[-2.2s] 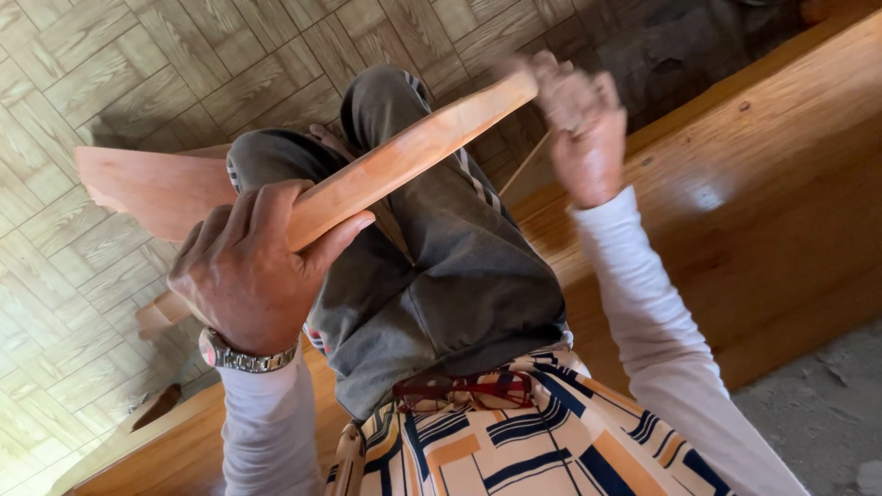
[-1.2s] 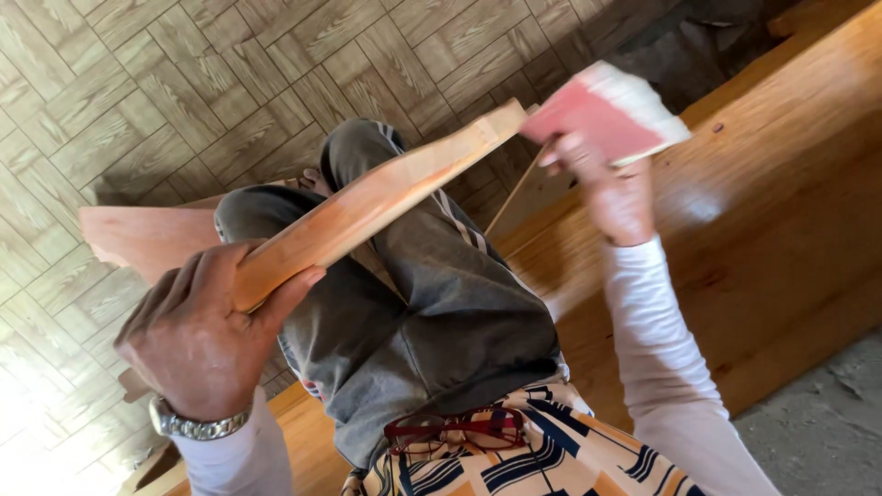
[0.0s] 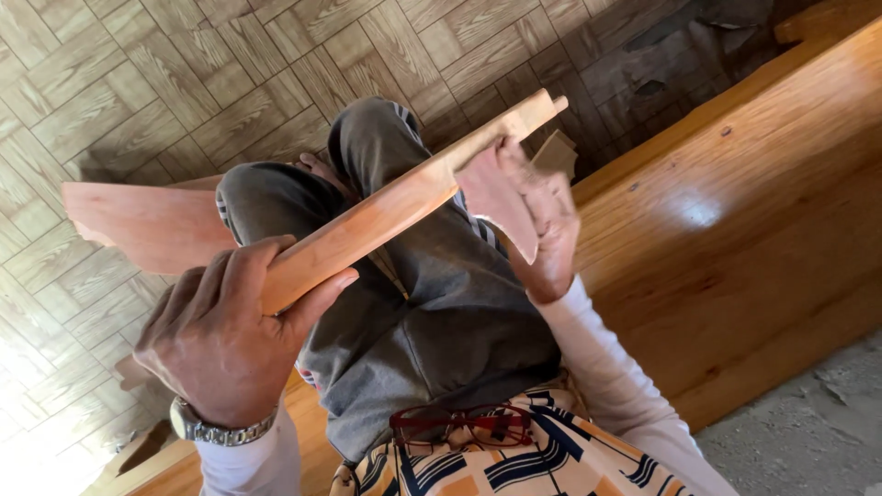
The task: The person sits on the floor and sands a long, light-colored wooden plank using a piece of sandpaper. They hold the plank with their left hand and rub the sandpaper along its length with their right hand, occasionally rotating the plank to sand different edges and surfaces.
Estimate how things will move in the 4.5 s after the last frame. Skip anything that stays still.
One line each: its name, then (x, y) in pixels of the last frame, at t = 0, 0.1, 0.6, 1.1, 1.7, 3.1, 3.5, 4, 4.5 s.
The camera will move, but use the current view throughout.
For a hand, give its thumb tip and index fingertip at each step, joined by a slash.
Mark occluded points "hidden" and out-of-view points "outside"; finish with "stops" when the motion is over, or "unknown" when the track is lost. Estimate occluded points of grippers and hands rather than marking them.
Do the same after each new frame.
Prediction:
long light wooden plank: (347, 237) (341, 237) (343, 245) (347, 249) (358, 243) (339, 253) stops
piece of reddish sandpaper: (496, 200) (582, 170) (565, 174) (482, 196) (507, 213) (591, 96) (599, 101) (580, 89) (558, 81)
left hand: (353, 262)/(281, 253) (350, 264)/(276, 253) (360, 266)/(283, 253) (370, 277)/(292, 257) (366, 269)/(294, 256) (388, 276)/(312, 262) stops
right hand: (516, 169)/(501, 180) (527, 192)/(517, 171) (519, 186)/(522, 154) (489, 200)/(493, 159) (511, 233)/(498, 169) (552, 131)/(562, 134) (562, 133)/(570, 132) (554, 119)/(557, 143) (548, 100)/(596, 32)

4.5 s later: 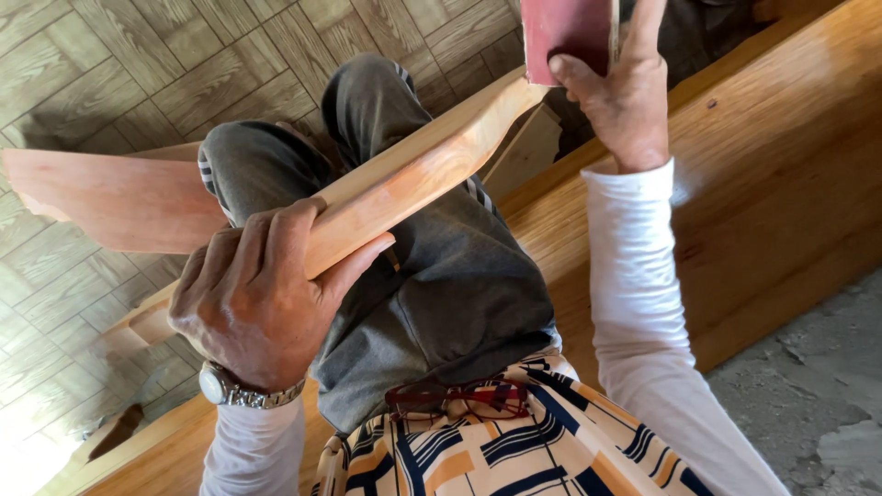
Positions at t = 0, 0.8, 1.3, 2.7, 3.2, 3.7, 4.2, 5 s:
long light wooden plank: (350, 205) (348, 200) (353, 207) (373, 196) stops
piece of reddish sandpaper: (569, 34) (586, 48) (566, 50) (516, 77) (628, 55) (573, 73) (562, 84) (529, 103)
left hand: (396, 232)/(313, 217) (393, 224)/(312, 210) (390, 225)/(306, 205) (380, 228)/(302, 208) stops
right hand: (556, 57)/outside (554, 80)/(626, 25) (598, 68)/(634, 20) (525, 152)/(540, 81) (649, 80)/(638, 108) (591, 123)/(600, 115) (588, 135)/(588, 123) (594, 188)/(574, 118)

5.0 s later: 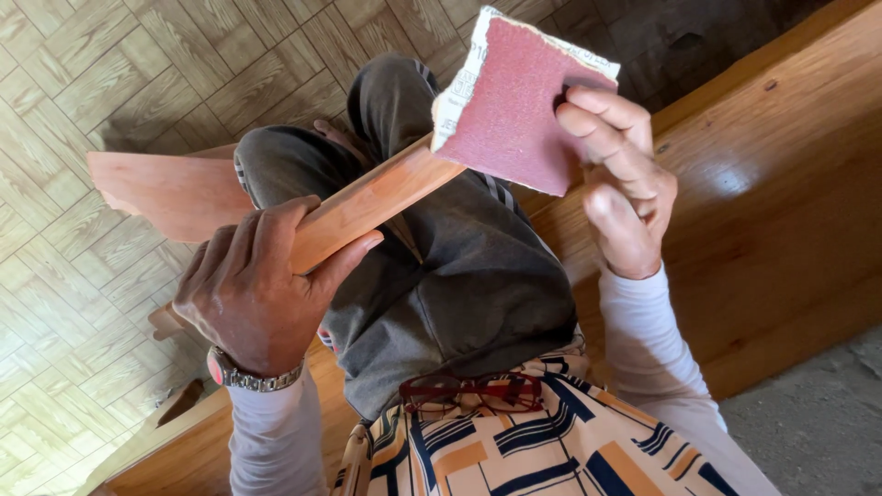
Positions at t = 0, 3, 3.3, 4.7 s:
piece of reddish sandpaper: (521, 105) (550, 94) (539, 106) (506, 103)
left hand: (380, 228)/(306, 208) (393, 231)/(318, 208) (395, 233)/(320, 211) (396, 228)/(324, 218)
right hand: (588, 191)/(571, 117) (584, 169)/(545, 84) (557, 150)/(545, 73) (529, 155)/(512, 98)

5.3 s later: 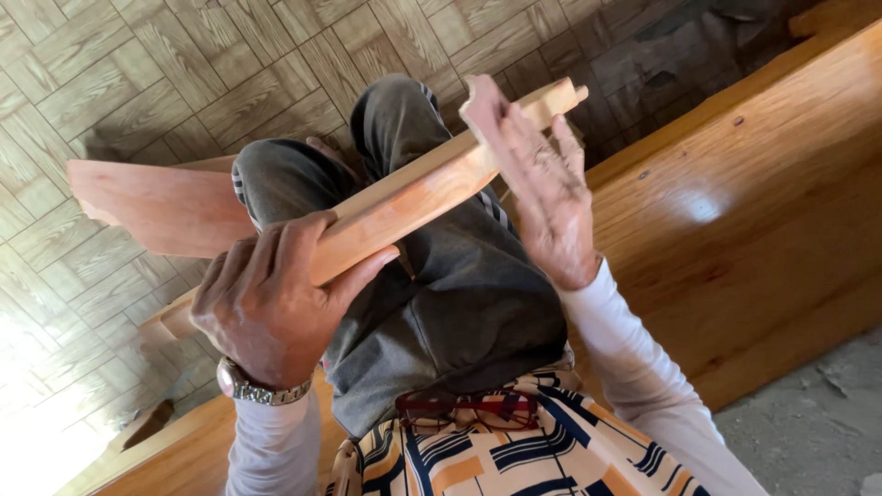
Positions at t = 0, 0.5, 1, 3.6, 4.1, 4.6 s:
long light wooden plank: (369, 216) (377, 213) (374, 218) (285, 263) (276, 252) (292, 241)
piece of reddish sandpaper: (499, 135) (501, 126) (504, 122) (261, 262) (256, 250) (349, 175)
left hand: (398, 241)/(326, 228) (399, 238)/(326, 222) (401, 241)/(328, 230) (296, 265)/(260, 243) (312, 263)/(248, 259) (318, 258)/(254, 248)
right hand: (519, 183)/(510, 128) (520, 169)/(511, 117) (508, 163)/(509, 115) (307, 315)/(255, 292) (235, 291)/(256, 244) (363, 173)/(337, 138)

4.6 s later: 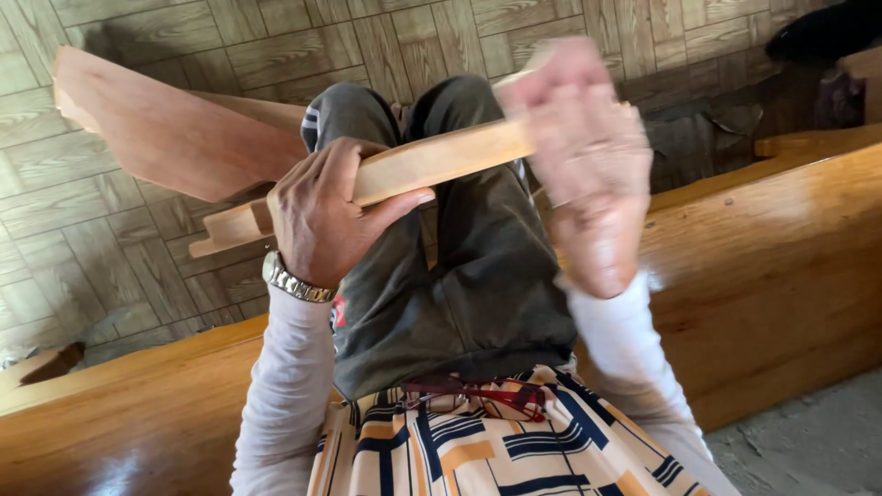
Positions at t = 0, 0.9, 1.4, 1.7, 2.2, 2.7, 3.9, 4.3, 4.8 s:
long light wooden plank: (413, 168) (430, 152) (445, 159) (453, 155) (453, 154) (456, 147) (457, 138) (462, 149) (474, 159)
piece of reddish sandpaper: (558, 103) (585, 80) (572, 88) (632, 106) (648, 98) (633, 94) (614, 94) (617, 94) (632, 63)
left hand: (433, 191)/(373, 164) (433, 181)/(375, 151) (419, 195)/(361, 165) (419, 191)/(360, 162) (410, 194)/(352, 162) (415, 182)/(350, 154) (417, 163)/(345, 138) (437, 181)/(377, 137) (484, 185)/(430, 147)
right hand: (588, 101)/(555, 70) (589, 120)/(572, 76) (565, 138)/(557, 100) (605, 155)/(631, 80) (639, 162)/(657, 69) (611, 132)/(640, 68) (603, 111)/(626, 71) (617, 101)/(615, 75) (622, 110)/(627, 38)

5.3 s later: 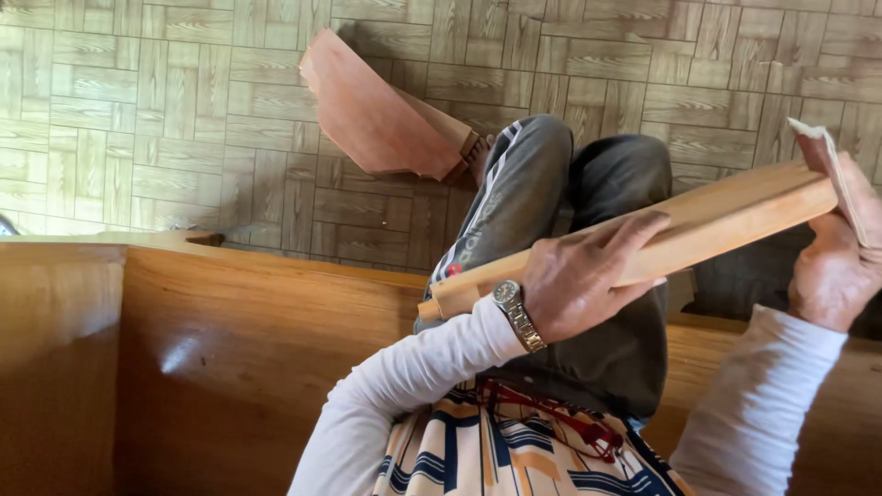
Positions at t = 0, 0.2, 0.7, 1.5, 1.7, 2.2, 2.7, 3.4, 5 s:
long light wooden plank: (655, 241) (651, 239) (630, 220) (629, 227) (630, 222) (620, 222) (638, 230) (664, 200) (664, 183)
piece of reddish sandpaper: (832, 176) (811, 169) (781, 146) (790, 164) (787, 161) (790, 164) (794, 168) (794, 185) (752, 184)
left hand: (658, 275)/(660, 219) (663, 277)/(678, 223) (666, 227)/(677, 175) (670, 243)/(678, 193) (663, 241)/(671, 183) (676, 193)/(676, 184) (684, 198)/(687, 194) (656, 225)/(675, 177) (643, 202)/(650, 151)
right hand: (802, 193)/(818, 145) (799, 182)/(804, 141) (773, 155)/(779, 126) (781, 182)/(792, 145) (779, 189)/(787, 142) unknown

